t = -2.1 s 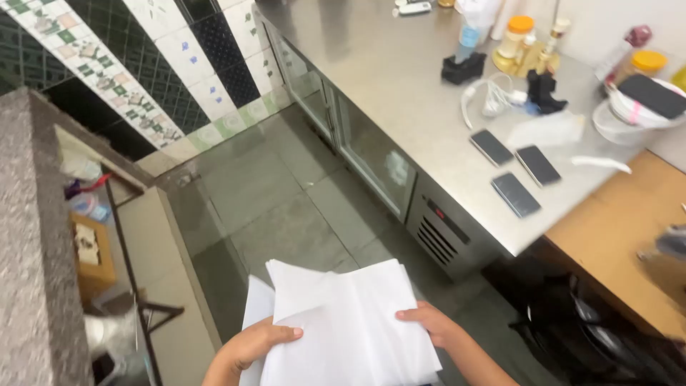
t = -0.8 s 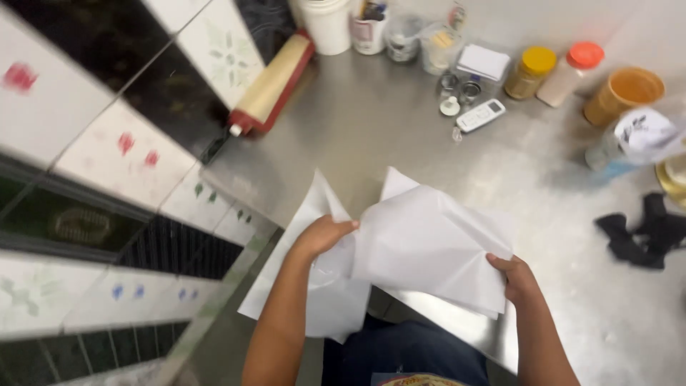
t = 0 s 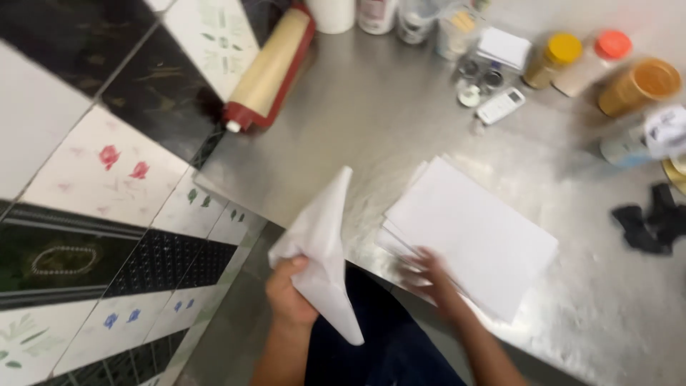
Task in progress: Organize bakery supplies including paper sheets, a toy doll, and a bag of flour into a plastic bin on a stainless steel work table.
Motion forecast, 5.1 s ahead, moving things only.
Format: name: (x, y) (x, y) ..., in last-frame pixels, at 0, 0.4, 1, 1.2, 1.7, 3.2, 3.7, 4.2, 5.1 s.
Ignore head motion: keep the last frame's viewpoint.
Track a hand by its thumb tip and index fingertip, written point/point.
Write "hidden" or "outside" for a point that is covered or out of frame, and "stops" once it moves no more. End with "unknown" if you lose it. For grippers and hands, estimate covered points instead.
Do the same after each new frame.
thin white wrapping sheet: (319, 249) (426, 273) (403, 247) (358, 216) hidden (518, 68) stops
white plastic bucket: (332, 13) (332, 13) (332, 13) (332, 13) (332, 13) outside outside (307, 40) (317, 108)
translucent number mold sheet: hidden hidden hidden hidden hidden hidden hidden (346, 77) (486, 54)
rolled white paper: hidden hidden outside outside outside outside outside (270, 7) (261, 31)
teal packet of pink and green tools: hidden hidden outside outside outside outside outside (313, 25) (323, 108)
crumpled dark plastic bag: hidden hidden hidden hidden hidden hidden hidden (318, 11) (315, 56)
long clear sleeve of green wires: hidden hidden hidden outside outside outside outside (249, 35) (251, 133)
blonde toy doll: hidden hidden outside outside outside outside outside (291, 51) (307, 139)
yellow printed flour bag: hidden hidden hidden hidden hidden hidden hidden (311, 58) (317, 109)
left hand: (300, 256)/(312, 229) (420, 296)/(417, 269) (385, 225)/(408, 237) (362, 214)/(385, 223) (347, 181)/(370, 191) outside outside (283, 68)/(280, 68) (291, 101)/(283, 59)
right hand: (436, 258)/(416, 248) (436, 258)/(421, 255) (368, 268)/(388, 236) (334, 233)/(349, 213) (345, 192)/(352, 174) unknown

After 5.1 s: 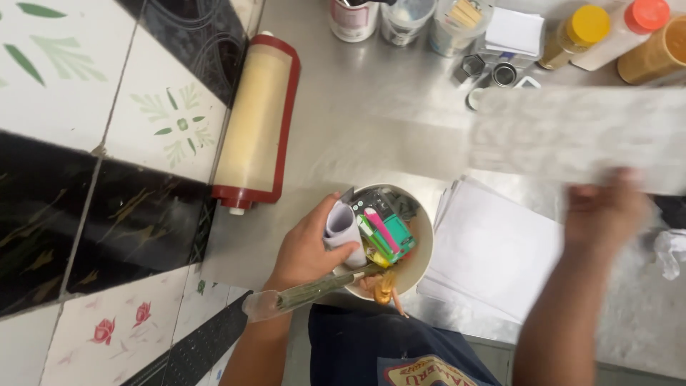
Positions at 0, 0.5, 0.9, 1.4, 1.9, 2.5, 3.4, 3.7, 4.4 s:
translucent number mold sheet: (573, 137) (398, 152) stops
rolled white paper: (344, 229) (260, 227) (216, 229) (284, 228) (292, 224) stops
teal packet of pink and green tools: (386, 232) (386, 232) (366, 240) (384, 232) (426, 171) stops
crumpled dark plastic bag: (394, 204) (394, 204) (394, 204) (394, 204) (394, 204) (432, 201) (469, 169) stops
long clear sleeve of green wires: (311, 292) (311, 292) (311, 292) (311, 292) (311, 292) (253, 286) (276, 190) (310, 188) (300, 177)
blonde toy doll: (384, 287) (384, 287) (384, 287) (384, 287) (384, 287) (384, 287) (360, 286) (367, 273) (556, 175)
left hand: (360, 252)/(340, 194) (210, 231)/(175, 211) (162, 243)/(138, 239) (249, 245)/(246, 242) (310, 281)/(296, 234) (312, 269)/(327, 289) (229, 204)/(254, 194) (274, 201)/(290, 198) (339, 268)/(341, 258)
right hand: (626, 178)/(613, 186) (460, 205)/(462, 194) (378, 233)/(379, 221) (411, 225)/(405, 207) (466, 189)/(481, 181) (439, 217)/(445, 183) (370, 300)/(341, 265) (362, 292)/(352, 268) (606, 202)/(589, 198)

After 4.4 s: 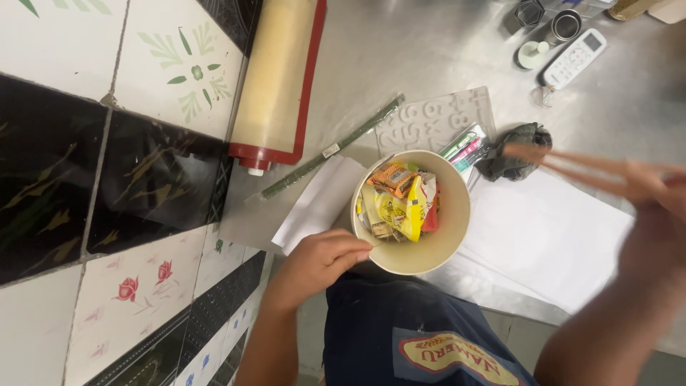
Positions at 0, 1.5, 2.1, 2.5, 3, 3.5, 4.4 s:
long clear sleeve of green wires: (330, 150) (327, 152) (280, 126) (291, 136) (302, 136) (304, 138) (274, 94)
blonde toy doll: (627, 180) (521, 220) stops
single thin wire: hidden (539, 288) (493, 296) (462, 293) (467, 290) (455, 277) (521, 256)
left hand: (364, 256)/(367, 245) (340, 159)/(335, 143) (265, 77)/(278, 82) (251, 85)/(264, 85) (264, 91)/(276, 89) (267, 91)/(278, 92) (295, 125)/(303, 137)
right hand: (681, 219)/(659, 210) (655, 298)/(629, 290) (602, 335)/(596, 330) (558, 339)/(550, 336) (594, 363)/(576, 352) (547, 346)/(541, 342) (661, 327)/(650, 318)

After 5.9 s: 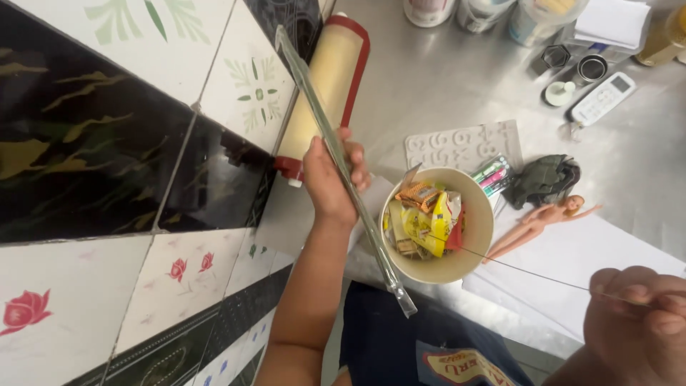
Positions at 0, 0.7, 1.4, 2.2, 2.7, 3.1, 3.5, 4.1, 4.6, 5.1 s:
long clear sleeve of green wires: (343, 172) (349, 155) (358, 158) (364, 162) (367, 167) (371, 169) (372, 170) (364, 122) (358, 134) (358, 134)
single thin wire: (531, 272) (525, 299) (478, 270) (497, 272) (458, 241) (453, 241) hidden hidden hidden hidden
yellow printed flour bag: (428, 224) (428, 224) (428, 224) (428, 224) (428, 224) (428, 224) (428, 224) (428, 224) (410, 223) (430, 233)
small orange packet: (417, 195) (417, 195) (417, 195) (417, 195) (417, 195) (417, 195) (417, 195) (417, 195) (417, 195) (410, 217)
left hand: (316, 137)/(345, 138) (326, 119)/(334, 123) (329, 123)/(337, 124) (339, 134)/(346, 132) (347, 138)/(352, 139) (348, 141)/(355, 144) (357, 144)/(361, 146) (356, 138)/(351, 124) (329, 194)/(332, 189) (363, 204)/(364, 193)
right hand: (668, 322)/(662, 310) (635, 357)/(636, 344) (499, 292)/(511, 288) (488, 269)/(483, 253) (480, 257)/(482, 247) (465, 253)/(472, 248) (446, 246)/(467, 228) (494, 262)/(495, 256) (416, 235)/(421, 198) (437, 224)/(433, 215)

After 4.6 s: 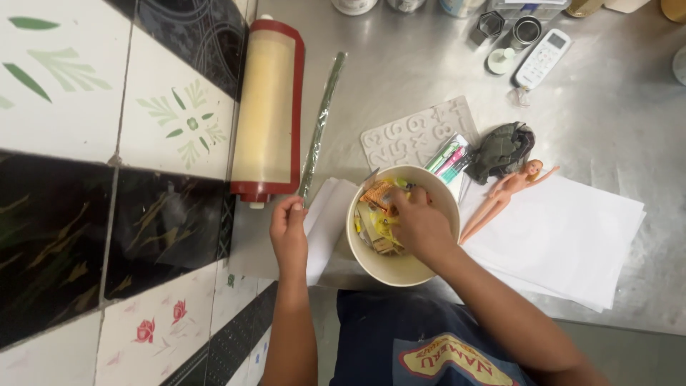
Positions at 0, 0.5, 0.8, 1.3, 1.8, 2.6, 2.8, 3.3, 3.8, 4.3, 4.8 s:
white plastic bucket: (403, 226) (403, 226) (403, 226) (403, 226) (403, 226) (403, 226) (403, 226) (403, 226) (367, 265) (380, 262) (373, 271)
yellow printed flour bag: (386, 220) (408, 227) (408, 229) (433, 230) (606, 126) (577, 138) stops
clear plastic ruler: (370, 179) (370, 179) (367, 196) (357, 199) (283, 202) (346, 172) stops
pink silicone mold: hidden hidden hidden (503, 272) (518, 208) stops
small orange packet: (377, 194) (383, 217) (381, 220) (379, 237) (379, 237) (379, 237) (379, 237) (374, 253) (370, 264) hidden hidden
white spiderweb-print sheet: hidden hidden hidden hidden (412, 215) (412, 215) (412, 215) (419, 232) (393, 243) (396, 247) (392, 265)
left hand: (298, 204)/(301, 198) (332, 211)/(331, 199) (380, 222)/(368, 181) (368, 199)/(367, 187) (276, 206)/(275, 194) (306, 197)/(313, 198) (312, 206)/(321, 204) (391, 256)/(395, 236) (365, 264)/(391, 246) (391, 262)/(386, 217) (382, 291)/(386, 255)
right hand: (395, 230)/(394, 191) (413, 216)/(408, 207) (413, 223)/(408, 216) (479, 231)/(463, 226) outside (436, 211)/(434, 196) (448, 210)/(454, 193) (492, 283)/(496, 274) (530, 293)/(533, 288) (416, 272)/(423, 229) (421, 264)/(422, 233)

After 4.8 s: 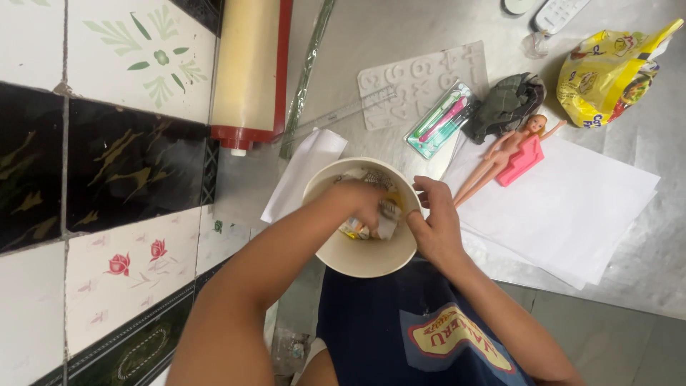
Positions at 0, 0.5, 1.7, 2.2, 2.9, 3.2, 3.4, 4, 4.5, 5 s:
rolled white paper: (300, 174) (300, 174) (300, 174) (300, 174) (313, 162) (211, 158) (242, 195) (436, 233) (435, 246) (429, 262)
white spiderweb-print sheet: (384, 212) (377, 239) (380, 219) (385, 211) (385, 211) (385, 211) (385, 211) hidden hidden hidden
left hand: (371, 238)/(379, 202) (356, 246)/(365, 244) (353, 224)/(355, 213) (319, 174)/(321, 162) (313, 189)/(294, 184) (263, 199)/(249, 170) (328, 214)/(317, 176) (411, 236)/(413, 201) (417, 248)/(440, 203) (385, 266)/(406, 229)
right hand: (414, 212)/(418, 179) (418, 209)/(418, 180) (420, 209)/(418, 179) (422, 202)/(427, 180) (497, 214)/(497, 205) (546, 239)/(540, 233) (530, 226)/(528, 218) (420, 250)/(423, 210) (559, 234)/(580, 231) (517, 211)/(551, 201)

